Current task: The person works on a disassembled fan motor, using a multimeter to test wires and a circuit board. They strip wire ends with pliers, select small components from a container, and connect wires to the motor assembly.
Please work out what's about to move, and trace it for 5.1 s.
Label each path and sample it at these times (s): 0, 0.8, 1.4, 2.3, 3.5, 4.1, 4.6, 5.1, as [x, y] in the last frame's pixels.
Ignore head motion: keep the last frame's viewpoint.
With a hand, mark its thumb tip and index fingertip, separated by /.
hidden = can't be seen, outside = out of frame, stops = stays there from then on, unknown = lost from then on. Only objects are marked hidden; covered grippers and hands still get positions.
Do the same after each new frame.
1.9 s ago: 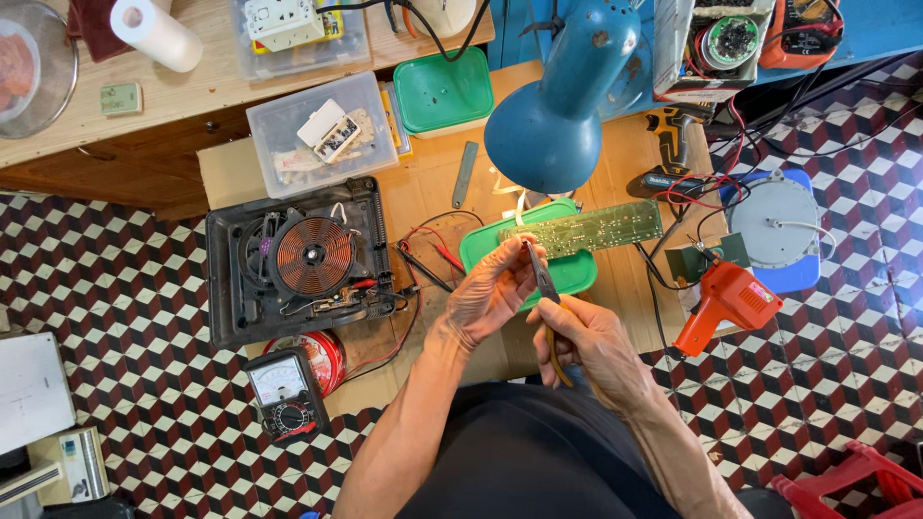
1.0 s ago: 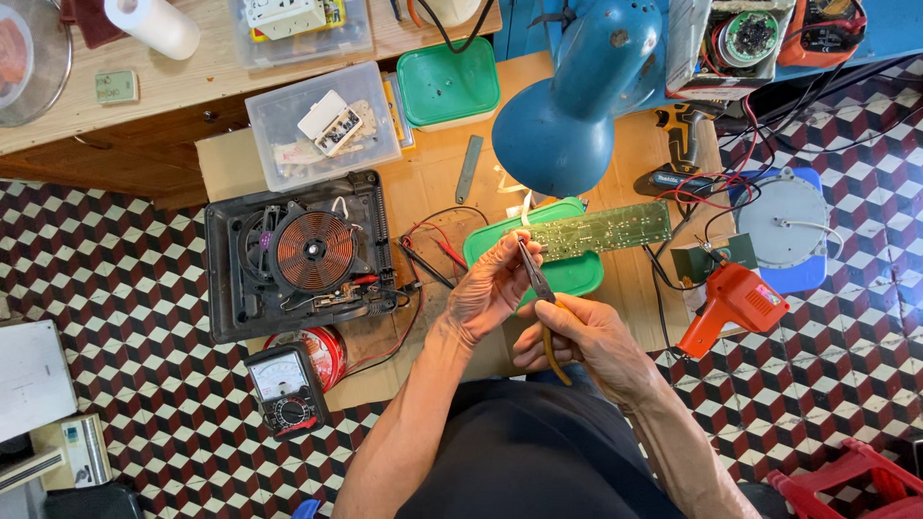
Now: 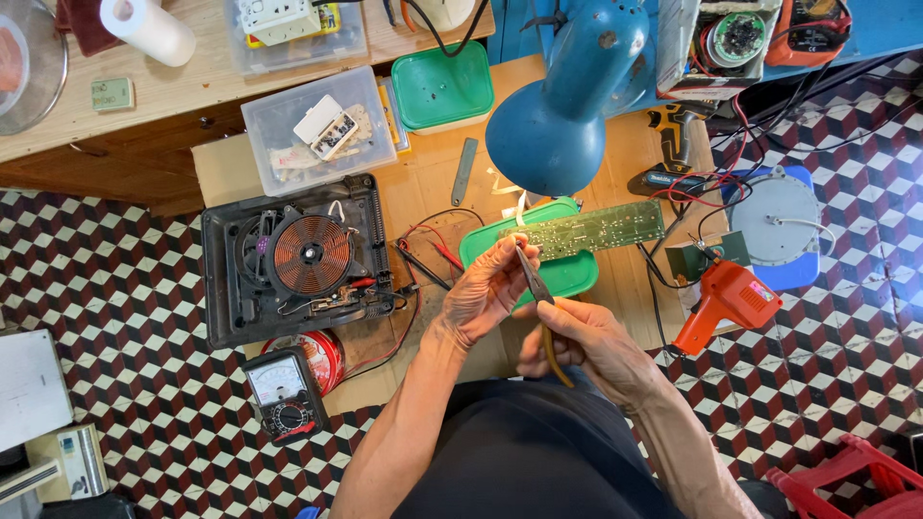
yellow-handled needle-nose pliers: [547, 304] [608, 279] [610, 277] [610, 277] hidden hidden hidden hidden
tiny electronic component: [516, 244] [476, 272] [506, 271] hidden [489, 256] stops
left hand: [503, 242]/[520, 240] [463, 286]/[470, 274] [509, 277]/[497, 275] [464, 239]/[465, 236] [435, 0]/outside outside [382, 2]/outside [386, 14]/outside
right hand: [547, 306]/[521, 321] [611, 289]/[626, 276] [602, 302]/[599, 291] [527, 308]/[511, 253] [610, 73]/[553, 101] [746, 21]/[696, 68] outside/[712, 38] outside

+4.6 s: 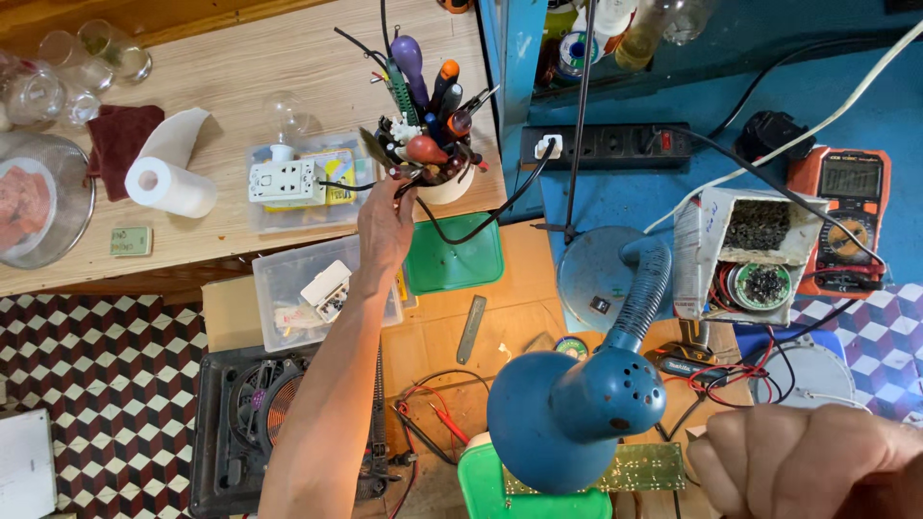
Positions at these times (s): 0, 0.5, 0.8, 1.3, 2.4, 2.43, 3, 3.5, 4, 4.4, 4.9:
left hand: [411, 191]/[409, 173] [415, 205]/[398, 191] [424, 188]/[386, 187] [432, 182]/[400, 175] [409, 186]/[400, 173] [409, 186]/[396, 172] [400, 194]/[385, 166] [383, 181]/[369, 152] [434, 175]/[389, 140] [424, 175]/[399, 144] [462, 159]/[383, 141]
right hand: [852, 467]/[805, 507] [681, 242]/[670, 240] [668, 232]/[659, 233] [456, 172]/[433, 152] [428, 158]/[417, 141] [431, 153]/[422, 136] [452, 134]/[451, 118] [444, 138]/[441, 120] [447, 139]/[448, 123] [448, 132]/[450, 116] [459, 86]/[466, 89]

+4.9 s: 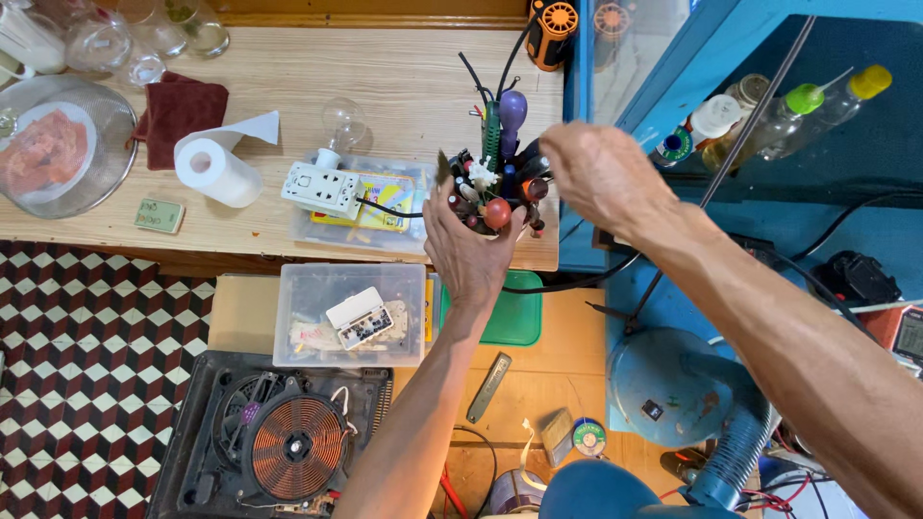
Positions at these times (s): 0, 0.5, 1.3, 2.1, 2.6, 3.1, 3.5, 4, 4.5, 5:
short grey wire: hidden hidden [562, 199] [554, 104] [538, 131] outside outside outside outside outside
screwdriver with round red handle: [496, 213] [446, 195] [434, 148] [426, 149] [431, 153] outside hidden hidden hidden hidden
left hand: [520, 218]/[447, 182] [476, 201]/[450, 179] [465, 172]/[459, 136] [459, 172]/[454, 138] [462, 183]/[420, 138] outside outside outside outside outside
right hand: [545, 155]/[547, 158] [566, 160]/[551, 151] [604, 179]/[590, 174] [551, 146]/[540, 133] [549, 108]/[564, 113] outside outside outside outside outside

